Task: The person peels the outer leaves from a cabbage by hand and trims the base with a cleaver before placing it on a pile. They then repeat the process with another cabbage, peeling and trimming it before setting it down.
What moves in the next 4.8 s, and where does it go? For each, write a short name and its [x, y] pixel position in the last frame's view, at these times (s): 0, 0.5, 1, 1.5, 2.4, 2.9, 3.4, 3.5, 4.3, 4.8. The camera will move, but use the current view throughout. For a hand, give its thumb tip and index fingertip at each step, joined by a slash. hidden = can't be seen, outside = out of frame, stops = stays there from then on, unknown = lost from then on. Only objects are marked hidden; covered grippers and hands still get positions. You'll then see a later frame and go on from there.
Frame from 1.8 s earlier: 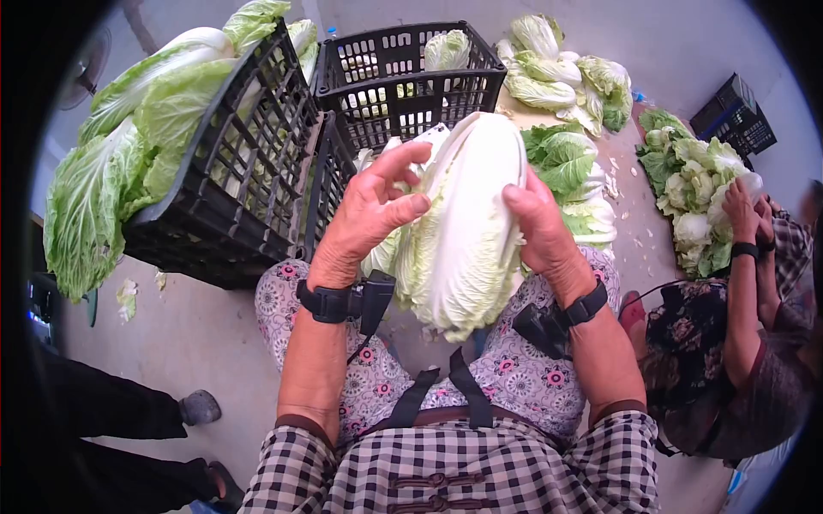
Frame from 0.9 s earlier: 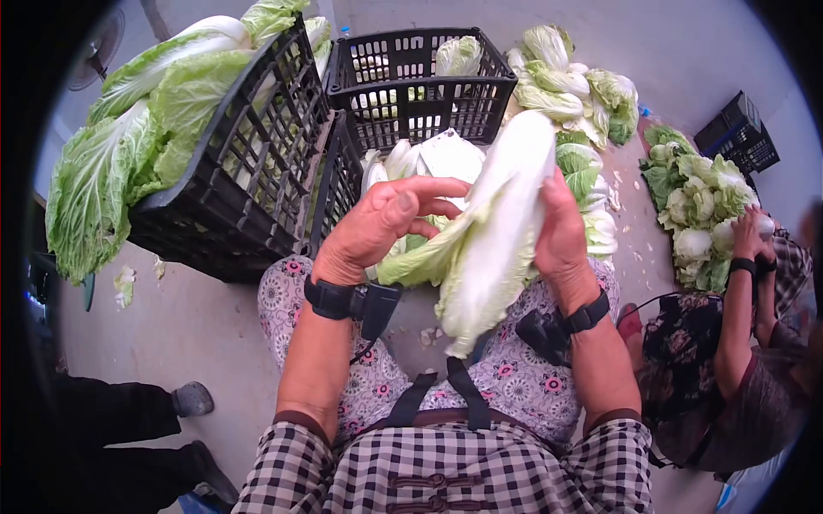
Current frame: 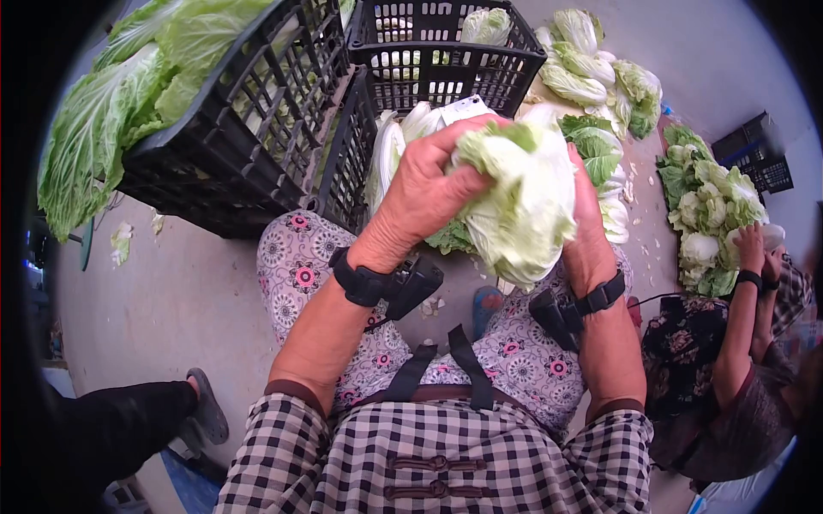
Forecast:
pale napa cabbage: [521, 199] [537, 216] [586, 176] [638, 175] [617, 214] [590, 217] [611, 205] stops
cleaver with green handle: [463, 111] [463, 111] [463, 111] [463, 111] [463, 111] [463, 111] [463, 111] [463, 111] [578, 90] [541, 77]
green-leafed napa cabbage: hidden hidden hidden hidden [503, 206] [503, 206] [503, 206] [503, 206] [503, 206] [512, 185]
left hand: [495, 174]/[505, 132] [494, 219]/[526, 163] [521, 195]/[502, 135] [503, 129]/[495, 111] [458, 139]/[463, 138] [448, 146]/[451, 147] [453, 173]/[445, 167] [452, 173]/[445, 167] [491, 161]/[479, 151] [499, 153]/[480, 153]
right hand: [565, 140]/[521, 130] [569, 141]/[522, 137] [581, 139]/[572, 116] [628, 152]/[594, 125] [635, 212]/[627, 212] [603, 226]/[605, 234] [562, 210]/[557, 203] [540, 218]/[538, 212] [560, 165]/[553, 157] [549, 168]/[538, 164]

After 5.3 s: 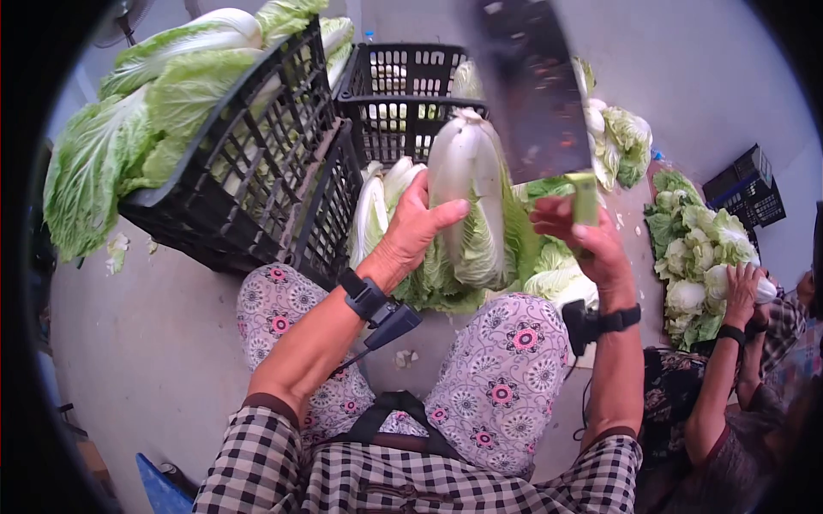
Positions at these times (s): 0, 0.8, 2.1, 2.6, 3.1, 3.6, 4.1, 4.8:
cleaver with green handle: [534, 96] [460, 107] [432, 112] [436, 168] [411, 281] [473, 121] [401, 239] [409, 210]
green-leafed napa cabbage: [472, 206] [368, 229] [398, 246] [376, 248] [345, 329] [361, 285] [357, 298] [368, 268]
left hand: [469, 203]/[458, 171] [356, 218]/[369, 172] [406, 274]/[408, 187] [371, 243]/[380, 178] [350, 237]/[389, 202] [354, 276]/[397, 214] [362, 222]/[384, 194] [383, 242]/[379, 210]
right hand: [579, 229]/[561, 208] [465, 226]/[482, 210] [445, 240]/[455, 209] [472, 227]/[481, 206] [468, 239]/[456, 228] [494, 200]/[499, 181] [477, 234]/[459, 221] [482, 230]/[466, 208]

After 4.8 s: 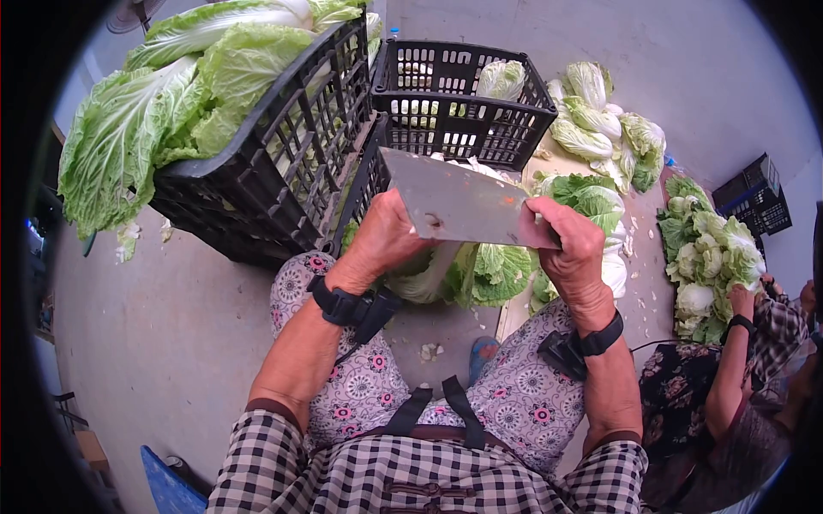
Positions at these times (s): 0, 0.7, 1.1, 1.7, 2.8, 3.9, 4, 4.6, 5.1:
cleaver with green handle: [463, 203] [498, 160] [508, 196] [528, 155] [514, 179] [502, 195] stops
green-leafed napa cabbage: [431, 257] [428, 214] [426, 211] [413, 221] [406, 205] [455, 243] [472, 261] [464, 275] [509, 248]
left hand: [444, 232]/[442, 200] [442, 207]/[421, 151] [445, 210]/[414, 149] [391, 185]/[401, 155] [421, 180]/[400, 152] [462, 235]/[449, 184] [478, 261]/[471, 199] [465, 264]/[469, 206] [477, 292]/[478, 213]
right hand: [541, 224]/[533, 202] [548, 221]/[548, 207] [535, 234]/[552, 205] [535, 211]/[542, 198] [531, 225]/[531, 207] [684, 226]/[654, 191] [633, 217]/[607, 193] [446, 317]/[517, 226] [533, 274]/[552, 216]

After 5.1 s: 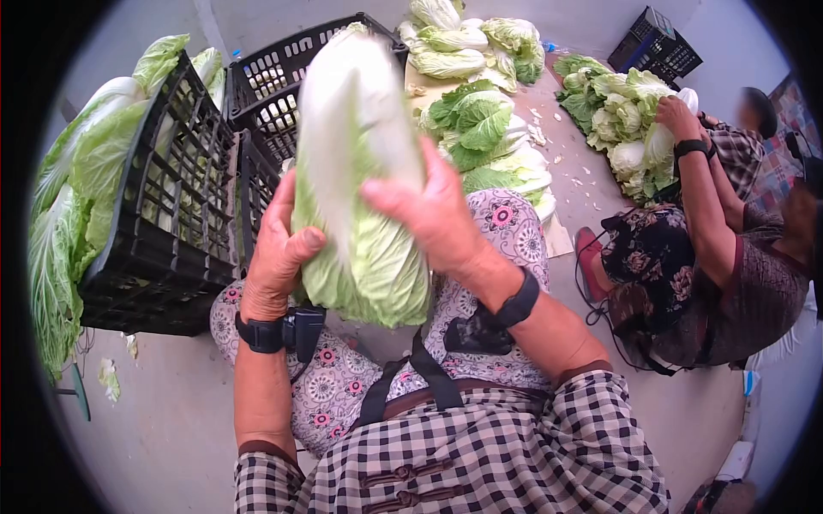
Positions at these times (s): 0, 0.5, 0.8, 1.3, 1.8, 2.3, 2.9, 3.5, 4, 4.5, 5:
green-leafed napa cabbage: [360, 180] [551, 129] [525, 182] [520, 169] [498, 179] stops
left hand: [321, 231]/[320, 166] [305, 195]/[315, 176] [318, 195]/[323, 180] [334, 188]/[332, 182] [343, 198]/[344, 186] [328, 201]/[335, 185] [343, 215]/[353, 196] [327, 217]/[339, 201] [345, 171]/[331, 167] [360, 165]/[335, 172] [354, 170]/[334, 159]
right hand: [367, 186]/[381, 128] [589, 111]/[571, 101] [540, 167]/[533, 167] [542, 152]/[522, 146] [533, 185]/[535, 187] [549, 265]/[546, 264] [564, 354]/[561, 354] [604, 260]/[602, 249] [554, 160]/[549, 150] [441, 188]/[435, 179] [426, 184]/[425, 172]

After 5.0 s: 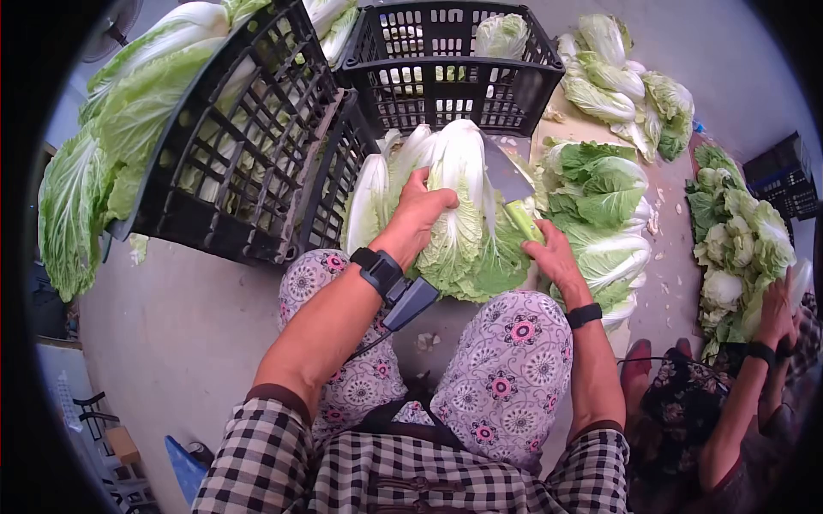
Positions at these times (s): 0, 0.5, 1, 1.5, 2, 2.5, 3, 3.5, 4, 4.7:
cleaver with green handle: [507, 177] [707, 113] [657, 42] [619, 119] [447, 182] [406, 274] [438, 237] [392, 270] [398, 282] [398, 258]
napa cabbage with ragged leaves: [457, 206] [428, 178] [472, 291] [393, 314] [393, 305] [366, 375] [376, 339] [360, 372] [377, 382] [376, 346]
left hand: [455, 200]/[439, 170] [399, 200]/[408, 118] [447, 324]/[483, 177] [432, 303]/[449, 198] [446, 269]/[440, 185] [409, 257]/[440, 202] [391, 212]/[419, 179] [369, 241]/[417, 184] [367, 243]/[430, 199] [372, 217]/[410, 178]
right hand: [524, 243]/[529, 225] [640, 234]/[642, 209] [551, 264]/[574, 231] [519, 306]/[530, 277] [509, 298]/[526, 284] [508, 314]/[518, 298] [524, 279]/[543, 261] [505, 287]/[502, 275] [516, 283]/[511, 262] [502, 286]/[500, 276]

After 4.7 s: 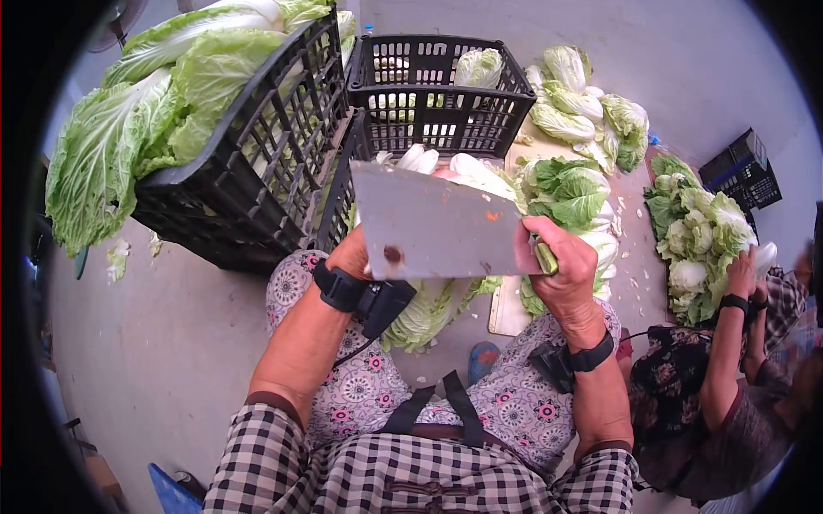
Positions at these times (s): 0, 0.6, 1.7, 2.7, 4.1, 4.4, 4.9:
cleaver with green handle: [444, 225] [516, 158] [602, 170] [482, 209] hidden hidden hidden
napa cabbage with ragged leaves: [431, 298] [437, 252] [416, 218] [430, 192] [495, 218] [491, 237] [490, 231]
left hand: [428, 189]/[447, 168] [458, 227]/[466, 184] [415, 161]/[403, 131] [417, 145]/[398, 124] [454, 182]/[458, 177] [448, 177]/[455, 180] [465, 198]/[469, 187]
right hand: [525, 241]/[531, 224] [545, 238]/[556, 216] [632, 251]/[634, 230] [526, 206]/[526, 192] [546, 179]/[521, 166] [537, 184]/[505, 185] [547, 181]/[498, 179]

